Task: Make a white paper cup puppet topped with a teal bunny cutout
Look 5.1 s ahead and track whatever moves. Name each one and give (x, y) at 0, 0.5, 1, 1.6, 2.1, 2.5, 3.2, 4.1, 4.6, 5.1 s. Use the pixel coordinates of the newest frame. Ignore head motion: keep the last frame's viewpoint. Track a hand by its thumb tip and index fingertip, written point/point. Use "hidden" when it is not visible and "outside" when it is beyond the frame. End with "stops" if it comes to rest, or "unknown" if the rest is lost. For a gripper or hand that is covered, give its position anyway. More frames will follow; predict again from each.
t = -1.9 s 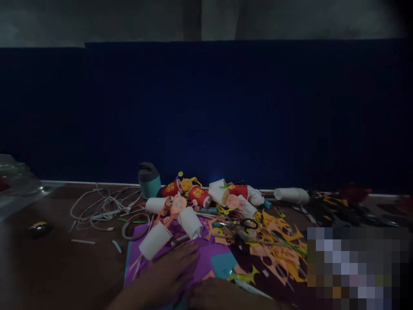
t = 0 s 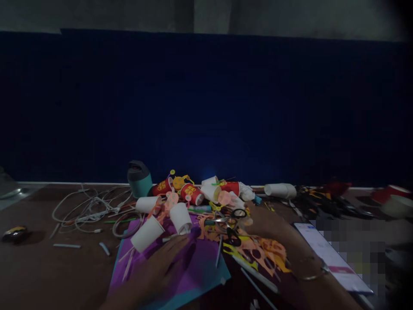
clear round plastic lid: hidden (192, 257) (187, 265) (185, 267) (186, 269) (187, 272) (187, 272) (189, 271) stops
white marker with green end: (258, 276) (258, 276) (258, 276) (258, 276) (258, 276) (258, 276) (225, 244) (198, 238) (194, 237) (200, 237)
purple craft sheet: (165, 267) (160, 269) (152, 262) stops
left hand: (179, 262)/(190, 240) (166, 251)/(181, 236) (183, 290)/(185, 240) (185, 287)/(191, 247) (182, 287)/(193, 266) (177, 285)/(193, 265) (184, 285)/(189, 270) (187, 287)/(186, 282) (190, 286)/(185, 281) (187, 287)/(182, 282)
right hand: (242, 223)/(240, 208) (198, 270)/(189, 249) (191, 285)/(183, 250) (223, 227)/(219, 230) (231, 225)/(226, 228) (246, 255)/(244, 257) (213, 227)/(207, 221) (190, 240)/(194, 244) (189, 241)/(191, 247) (195, 244)/(196, 247)

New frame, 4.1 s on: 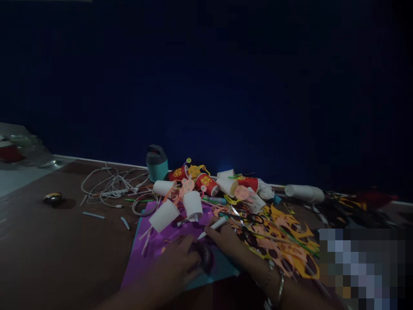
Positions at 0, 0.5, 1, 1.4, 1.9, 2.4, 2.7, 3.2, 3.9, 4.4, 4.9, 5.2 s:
white marker with green end: (213, 227) (208, 225) (215, 226) (229, 254) (237, 244) (230, 240) (227, 246) (234, 249) (226, 206) hidden hidden hidden
white marker with purple end: hidden hidden hidden hidden hidden hidden hidden hidden hidden (209, 202) (222, 183) (215, 218)
left hand: (201, 271)/(200, 266) (204, 271)/(199, 265) (201, 271)/(196, 265) (196, 268)/(196, 266) (192, 268)/(194, 267) (199, 270)/(197, 267) (198, 268)/(198, 266) (195, 269)/(196, 266) (202, 274)/(196, 266) (201, 274)/(196, 267) unknown
right hand: (205, 228)/(209, 232) (204, 228)/(206, 235) (211, 232)/(211, 236) (219, 252)/(221, 259) (225, 240)/(221, 250) (222, 242)/(222, 244) (221, 249)/(220, 252) (226, 248)/(226, 252) (201, 220)/(199, 218) (225, 214)/(217, 210) (221, 193)/(219, 192) (205, 219)/(209, 226)

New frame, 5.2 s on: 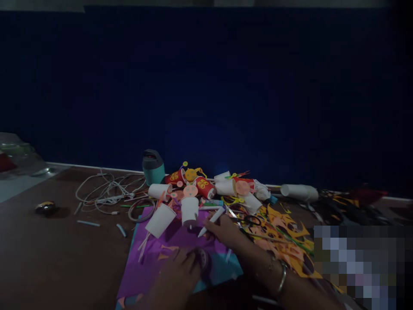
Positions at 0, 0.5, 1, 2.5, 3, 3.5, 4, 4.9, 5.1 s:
clear round plastic lid: (201, 260) (202, 259) (202, 257) (202, 259) (202, 259) (190, 246) (194, 239) (204, 249) (204, 250)
white marker with purple end: (212, 221) (197, 229) (201, 228) (245, 252) (239, 270) (233, 292) (232, 300) (246, 268) (256, 257)
purple craft sheet: (166, 249) (166, 249) (166, 249) (166, 249) (166, 249) (170, 247) (173, 241) stops
teal craft sheet: (216, 273) (216, 273) (216, 273) (216, 273) (216, 273) (216, 273) (203, 281) (192, 280) (192, 280)
left hand: (196, 273)/(199, 266) (185, 275)/(196, 269) (185, 274)/(197, 266) (185, 275)/(196, 269) (192, 274)/(200, 259) (191, 265)/(195, 242) (198, 266)/(197, 230) (202, 261)/(204, 235) (203, 260)/(203, 232)
right hand: (203, 222)/(206, 229) (192, 234)/(191, 233) (196, 233)/(197, 235) (226, 245)/(225, 252) (230, 260)/(221, 251) (234, 286)/(224, 277) (242, 306)/(229, 292) (234, 267)/(232, 261) (241, 251)/(240, 242)

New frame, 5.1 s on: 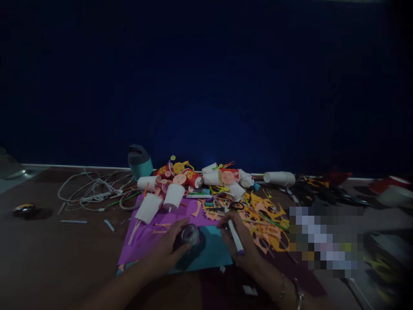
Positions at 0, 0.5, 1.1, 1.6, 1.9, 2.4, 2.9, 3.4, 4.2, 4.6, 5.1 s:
clear round plastic lid: (190, 236) (212, 245) (217, 246) (218, 250) (218, 249) (220, 249) (220, 254) (220, 256) (219, 247) stops
white marker with purple end: (235, 236) (234, 228) (242, 220) (240, 212) (233, 209) (219, 213) (199, 226) (192, 231) (200, 218) (210, 219) (223, 219)
left hand: (188, 245)/(189, 220) (208, 262)/(212, 228) (210, 257)/(213, 263) (208, 263)/(214, 265) (205, 267)/(214, 269) (215, 269)/(222, 260) (222, 269)/(223, 261) (222, 271)/(224, 262) (222, 268)/(223, 254) (221, 267)/(222, 258) (219, 267)/(223, 254)
right hand: (222, 233)/(221, 225) (227, 221)/(226, 216) (231, 213)/(224, 211) (229, 208)/(228, 211) (225, 211)/(224, 213) (215, 221)/(213, 221) (200, 240)/(205, 239) (197, 248)/(200, 241) (202, 230)/(206, 230) (210, 228)/(211, 230) (222, 225)/(221, 228)

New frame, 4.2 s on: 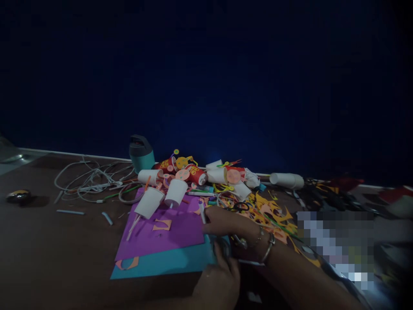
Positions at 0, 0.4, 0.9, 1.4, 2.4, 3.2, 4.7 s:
white marker with purple end: (203, 217) (214, 219) (228, 220) (248, 244) (236, 255) (233, 255) (210, 303)
left hand: (224, 272)/(226, 257) (224, 270)/(225, 260) (222, 270)/(226, 256) (220, 271)/(225, 253) (213, 268)/(224, 261) (225, 251)/(224, 249) (221, 249)/(225, 249)
right hand: (205, 230)/(209, 230) (213, 228)/(215, 231) (226, 226)/(225, 229) (240, 243)/(237, 246) (237, 264)/(223, 240) (234, 263)/(226, 236) (207, 284)/(204, 272)

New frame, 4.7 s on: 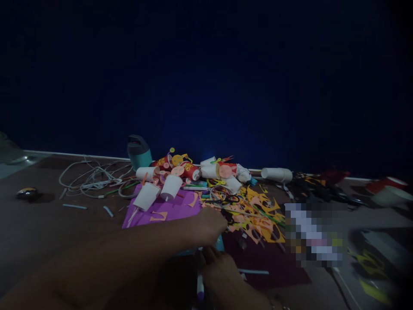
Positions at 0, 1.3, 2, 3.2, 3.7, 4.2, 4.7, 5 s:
clear round plastic lid: hidden hidden hidden hidden hidden hidden (216, 241) (204, 227)
white marker with purple end: (200, 281) (240, 261) (242, 230) (223, 285) (217, 294) (222, 289) (244, 243) (259, 207)
right hand: (199, 266)/(196, 256) (231, 261)/(226, 263) (233, 235)/(228, 243) (219, 278)/(214, 271) (208, 275)/(202, 268) (210, 276)/(205, 270) (230, 242)/(235, 256) (246, 202)/(236, 201)

